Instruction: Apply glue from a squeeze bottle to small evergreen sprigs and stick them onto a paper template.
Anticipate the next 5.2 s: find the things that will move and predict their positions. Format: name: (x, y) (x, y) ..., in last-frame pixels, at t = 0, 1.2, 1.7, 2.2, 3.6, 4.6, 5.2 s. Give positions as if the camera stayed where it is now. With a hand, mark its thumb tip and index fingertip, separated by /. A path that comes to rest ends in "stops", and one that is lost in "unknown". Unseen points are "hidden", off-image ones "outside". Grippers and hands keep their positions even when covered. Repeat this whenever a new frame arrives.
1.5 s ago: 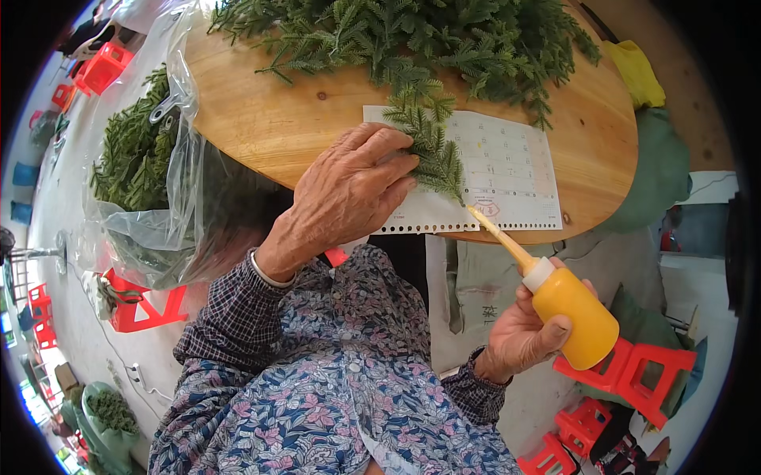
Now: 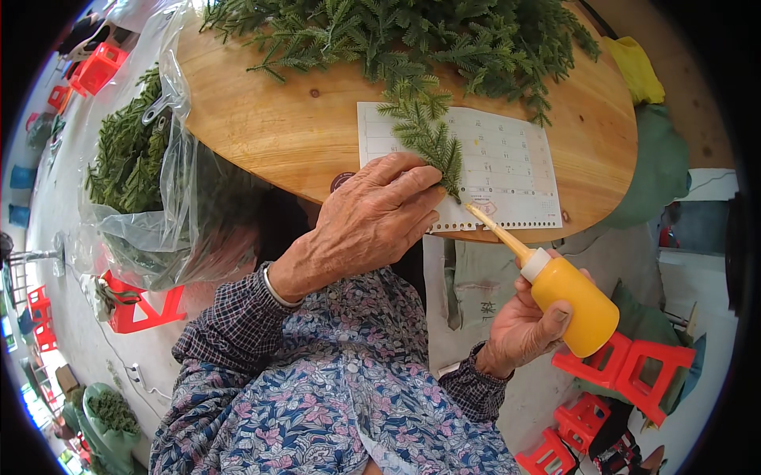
yellow glue squeeze bottle: (571, 302) (576, 298) (576, 297) (576, 296) (587, 116) (592, 127) (590, 164)

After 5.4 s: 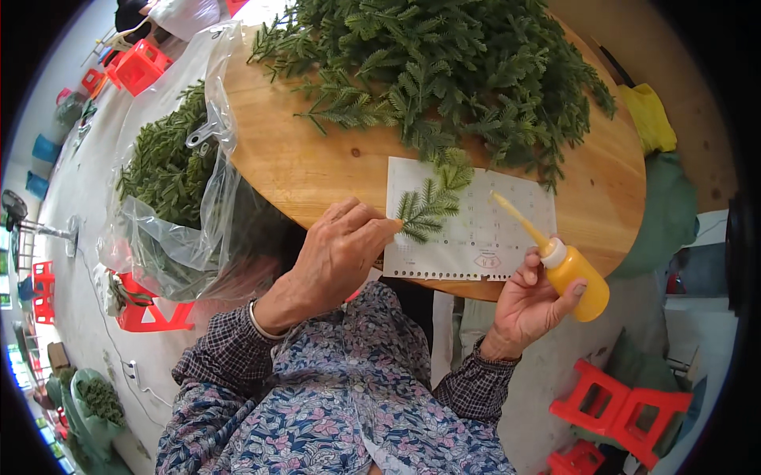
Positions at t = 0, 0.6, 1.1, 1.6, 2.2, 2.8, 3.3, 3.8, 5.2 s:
yellow glue squeeze bottle: (575, 280) (576, 252) (582, 235) (583, 237) (585, 238) (587, 239) (589, 241) (588, 238) (572, 228)
small evergreen sprig: (428, 204) (484, 208) (509, 202) (509, 201) (516, 198) (514, 205) (515, 205) (512, 209) (496, 202)
left hand: (389, 244)/(400, 234) (471, 256)/(474, 249) (504, 209)/(508, 198) (505, 209)/(507, 198) (511, 218)/(518, 207) (504, 210)/(511, 196) (505, 204)/(509, 188) (505, 210)/(507, 189) (489, 206)/(484, 190)
right hand: (585, 288)/(572, 247) (584, 255)/(568, 225) (591, 234)/(572, 214) (592, 237)/(572, 217) (593, 238)/(575, 218) (595, 238)/(577, 217) (596, 238)/(577, 219) (592, 237)/(578, 218) (550, 215)/(570, 205)

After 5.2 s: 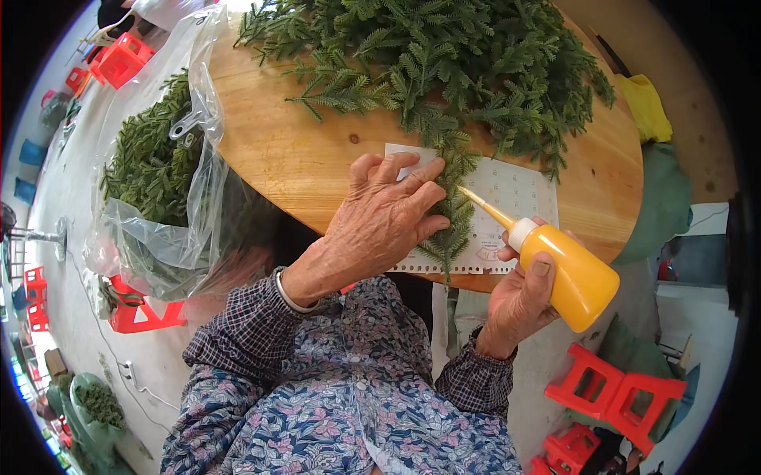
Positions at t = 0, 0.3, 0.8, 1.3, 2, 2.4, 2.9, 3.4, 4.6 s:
yellow glue squeeze bottle: (566, 273) (565, 280) (563, 292) (562, 295) (556, 315) (556, 324) (552, 335) (543, 351) (542, 359)
right hand: (534, 252)/(567, 232) (526, 256)/(564, 237) (523, 269)/(562, 248) (511, 272)/(561, 252) (498, 286)/(552, 264) (499, 293)/(546, 268) (495, 305)/(534, 278) (500, 324)/(551, 301) (507, 339)/(558, 313)

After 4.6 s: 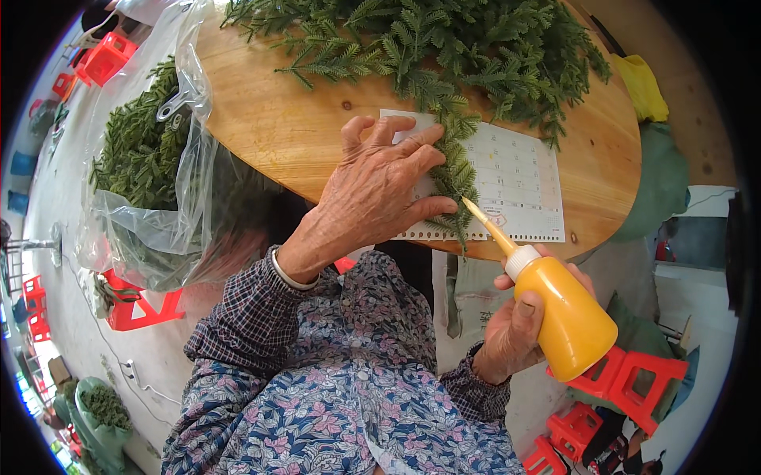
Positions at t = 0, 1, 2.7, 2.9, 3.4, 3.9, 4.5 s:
yellow glue squeeze bottle: (562, 312) (559, 331) (554, 360) (553, 363) (557, 369) (553, 368) (551, 373)
small evergreen sprig: (454, 184) (456, 186) (461, 197) (461, 199) (462, 199) (461, 199) hidden
right hand: (526, 289)/(572, 266) (526, 315)/(570, 278) (525, 350)/(568, 313) (525, 354)/(568, 316) (535, 363)/(570, 318) (530, 365)/(564, 317) (528, 369)/(562, 325)

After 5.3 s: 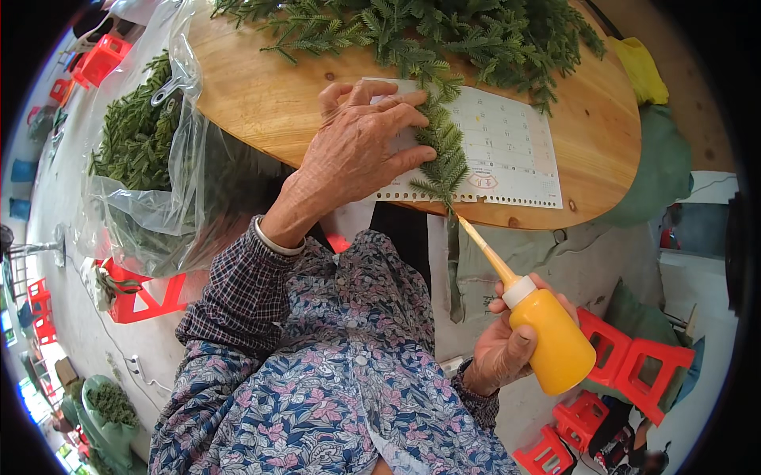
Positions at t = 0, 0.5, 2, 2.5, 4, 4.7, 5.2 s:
yellow glue squeeze bottle: (549, 336) (560, 331) (594, 257) (587, 252) (560, 331) (466, 273) (465, 270)
small evergreen sprig: hidden hidden (331, 35) (386, 54) (322, 143) hidden hidden
right hand: (531, 328)/(559, 290) (548, 327)/(566, 290) (590, 233)/(568, 202) (595, 236)/(573, 200) (538, 333)/(576, 234) (380, 239)/(497, 182) (364, 230)/(500, 186)

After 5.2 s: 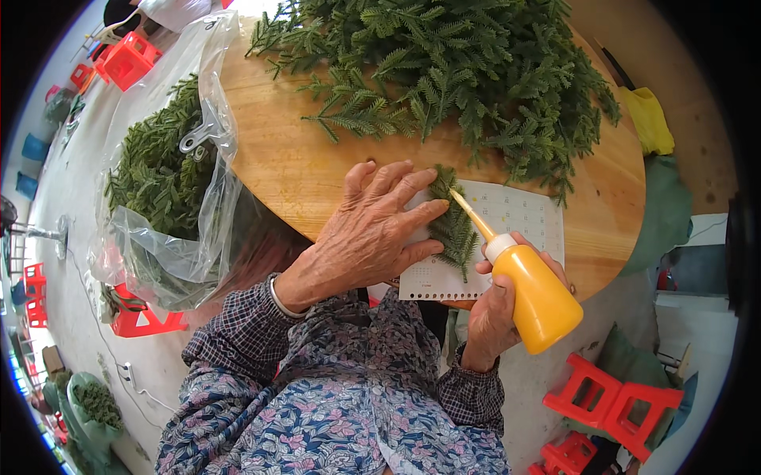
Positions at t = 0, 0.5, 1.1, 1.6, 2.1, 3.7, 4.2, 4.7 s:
yellow glue squeeze bottle: (534, 293) (535, 304) (538, 317) (539, 323) (536, 329) (535, 353) (534, 362) (534, 370)
right hand: (493, 275)/(547, 255) (498, 283)/(546, 263) (505, 296)/(551, 277) (503, 304)/(551, 281) (501, 314)/(546, 286) (506, 338)/(551, 312) (509, 351)/(549, 322) (511, 362)/(550, 331)

